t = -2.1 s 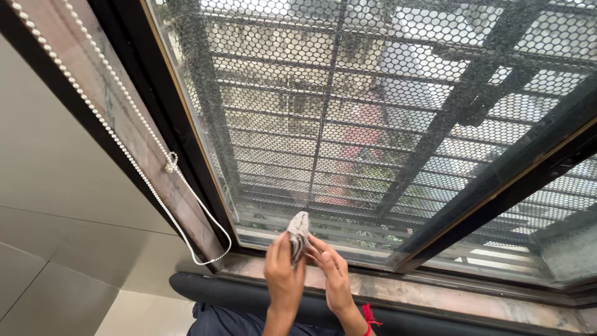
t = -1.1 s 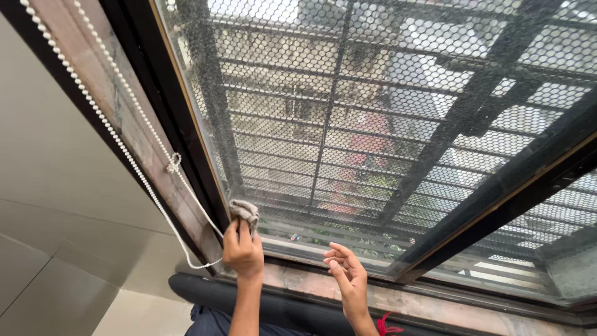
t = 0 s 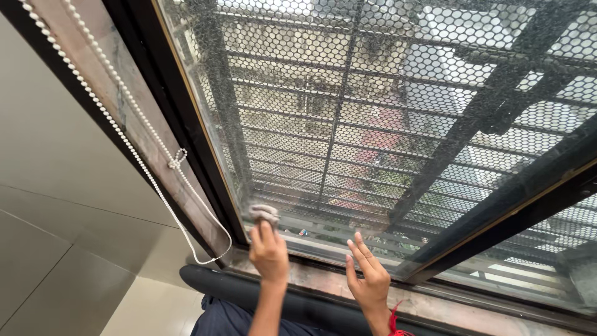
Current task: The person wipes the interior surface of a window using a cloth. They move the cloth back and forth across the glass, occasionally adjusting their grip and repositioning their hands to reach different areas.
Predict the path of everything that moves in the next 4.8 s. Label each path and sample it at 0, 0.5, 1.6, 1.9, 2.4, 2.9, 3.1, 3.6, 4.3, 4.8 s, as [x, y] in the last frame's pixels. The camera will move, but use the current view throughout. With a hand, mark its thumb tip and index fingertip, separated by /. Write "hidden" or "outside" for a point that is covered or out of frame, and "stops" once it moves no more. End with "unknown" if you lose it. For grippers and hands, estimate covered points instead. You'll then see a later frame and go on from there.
grey cleaning cloth: [264, 216] [284, 228] [248, 233] [271, 238] [303, 250] [366, 278] [372, 280] [377, 262] [409, 257] [403, 265]
left hand: [272, 230]/[263, 219] [284, 236]/[275, 228] [256, 240]/[246, 237] [275, 240]/[266, 240] [311, 252]/[299, 248] [367, 286]/[366, 272] [364, 288]/[360, 272] [319, 245]/[333, 227] stops
right hand: [348, 257]/[350, 241] [347, 259]/[347, 243] [348, 265]/[348, 248] [351, 267]/[352, 250] [361, 291]/[362, 276] [386, 295]/[381, 284] [373, 291]/[379, 279] [379, 269]/[377, 261] [400, 268]/[409, 258] [394, 271]/[408, 260]

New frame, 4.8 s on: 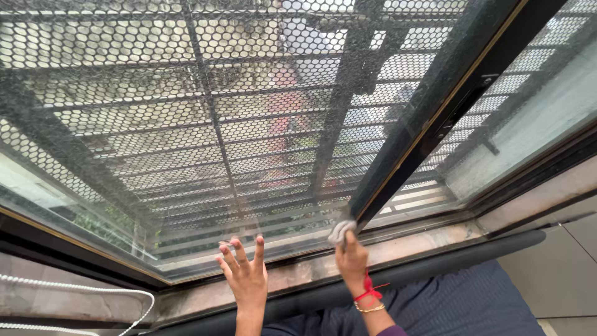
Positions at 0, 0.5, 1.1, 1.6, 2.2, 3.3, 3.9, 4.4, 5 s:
grey cleaning cloth: [342, 232] [337, 242] [329, 246] [348, 232] [321, 239] [342, 219] [347, 218] [343, 221] [339, 228]
right hand: [337, 241]/[345, 226] [337, 251]/[343, 235] [333, 255]/[340, 239] [344, 238]/[357, 226] [328, 245]/[325, 233] [345, 229]/[348, 214] [345, 223]/[350, 211] [341, 229]/[349, 213] [340, 231]/[347, 217]

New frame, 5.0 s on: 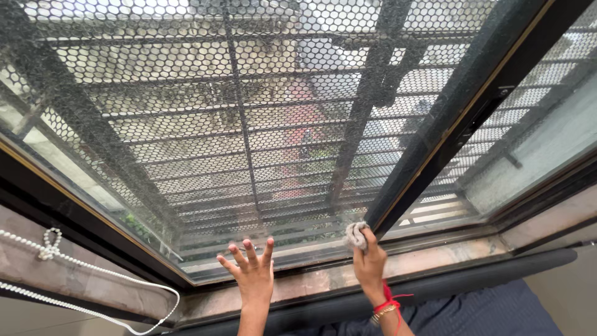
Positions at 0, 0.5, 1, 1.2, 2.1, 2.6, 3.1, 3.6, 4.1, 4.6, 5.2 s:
grey cleaning cloth: [356, 234] [352, 228] [331, 233] [365, 221] [329, 233] [320, 231] [295, 232] [221, 234] [172, 251] [162, 250] [174, 270]
left hand: [270, 254]/[269, 242] [269, 255]/[270, 244] [274, 258]/[270, 243] [272, 258]/[270, 244] [276, 263]/[273, 239] [308, 282]/[288, 256] [311, 256]/[283, 233] [227, 238]/[203, 241] [191, 250]/[175, 244] [180, 255]/[164, 246] [190, 268]/[172, 263]
right hand: [358, 238]/[365, 224] [351, 238]/[357, 223] [340, 242]/[336, 223] [361, 230]/[366, 214] [340, 237]/[337, 222] [334, 238]/[327, 217] [297, 247]/[308, 219] [316, 245]/[331, 218] [308, 241]/[311, 232] [309, 243]/[311, 235] [308, 249]/[309, 238]

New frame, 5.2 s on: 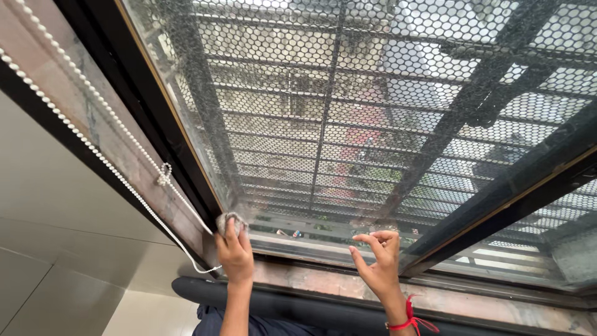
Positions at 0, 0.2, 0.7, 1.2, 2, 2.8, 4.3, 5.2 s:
grey cleaning cloth: [231, 224] [226, 223] [230, 229] [236, 232] [296, 241] [238, 242] [370, 276] [421, 243]
left hand: [243, 228]/[231, 217] [236, 229]/[227, 217] [238, 234]/[225, 223] [239, 227]/[218, 227] [295, 245]/[283, 232] [241, 243]/[227, 237] [365, 273]/[367, 257] [320, 240]/[353, 230]
right hand: [352, 248]/[357, 238] [353, 251]/[356, 240] [357, 251]/[359, 243] [358, 250]/[359, 242] [358, 250]/[361, 242] [358, 250]/[359, 242] [365, 279]/[373, 260] [411, 256]/[414, 248]

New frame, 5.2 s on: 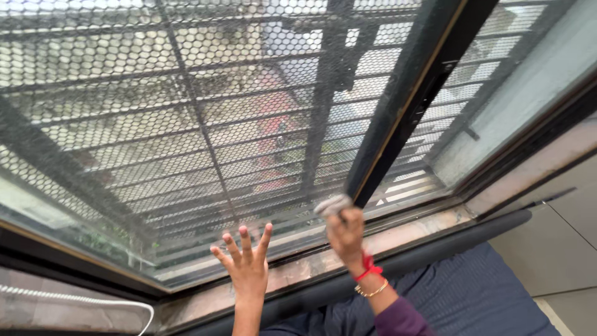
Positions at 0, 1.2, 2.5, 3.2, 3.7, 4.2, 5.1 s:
grey cleaning cloth: [333, 206] [409, 173] [360, 154] [299, 182] [305, 175] [312, 167] [370, 161]
left hand: [246, 247]/[270, 225] [341, 199]/[378, 184] [253, 219]/[235, 185] [244, 222]/[234, 190] [243, 221]/[232, 190] [235, 221]/[230, 190] [218, 232]/[202, 203]
right hand: [330, 221]/[328, 214] [393, 181]/[401, 168] [351, 165]/[367, 142] [302, 203]/[296, 183] [306, 193]/[298, 172] [307, 187]/[306, 161] [349, 168]/[356, 164]

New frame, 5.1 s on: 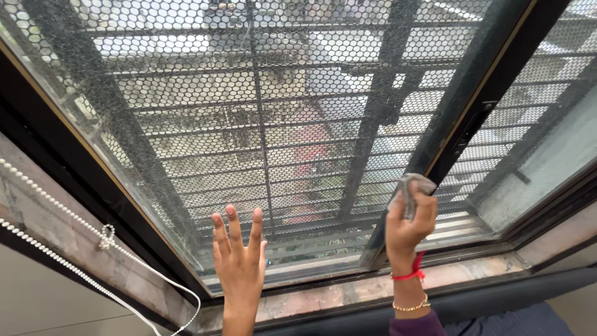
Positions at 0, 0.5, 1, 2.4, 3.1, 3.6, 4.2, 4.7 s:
grey cleaning cloth: [413, 191] [338, 195] [337, 291] [339, 210] [332, 187] [286, 205] [239, 218] [180, 229]
left hand: [265, 240]/[259, 210] [352, 232]/[358, 208] [334, 216]/[340, 204] [283, 241]/[278, 212] [291, 252]/[257, 223] [290, 245]/[271, 222] [244, 222]/[236, 209] [200, 238]/[190, 226]
right hand: [392, 195]/[400, 192] [337, 234]/[356, 208] [352, 236]/[354, 233] [316, 239]/[330, 207] [320, 207]/[315, 192] [289, 226]/[277, 219] [321, 233]/[333, 218] [313, 235]/[318, 222]

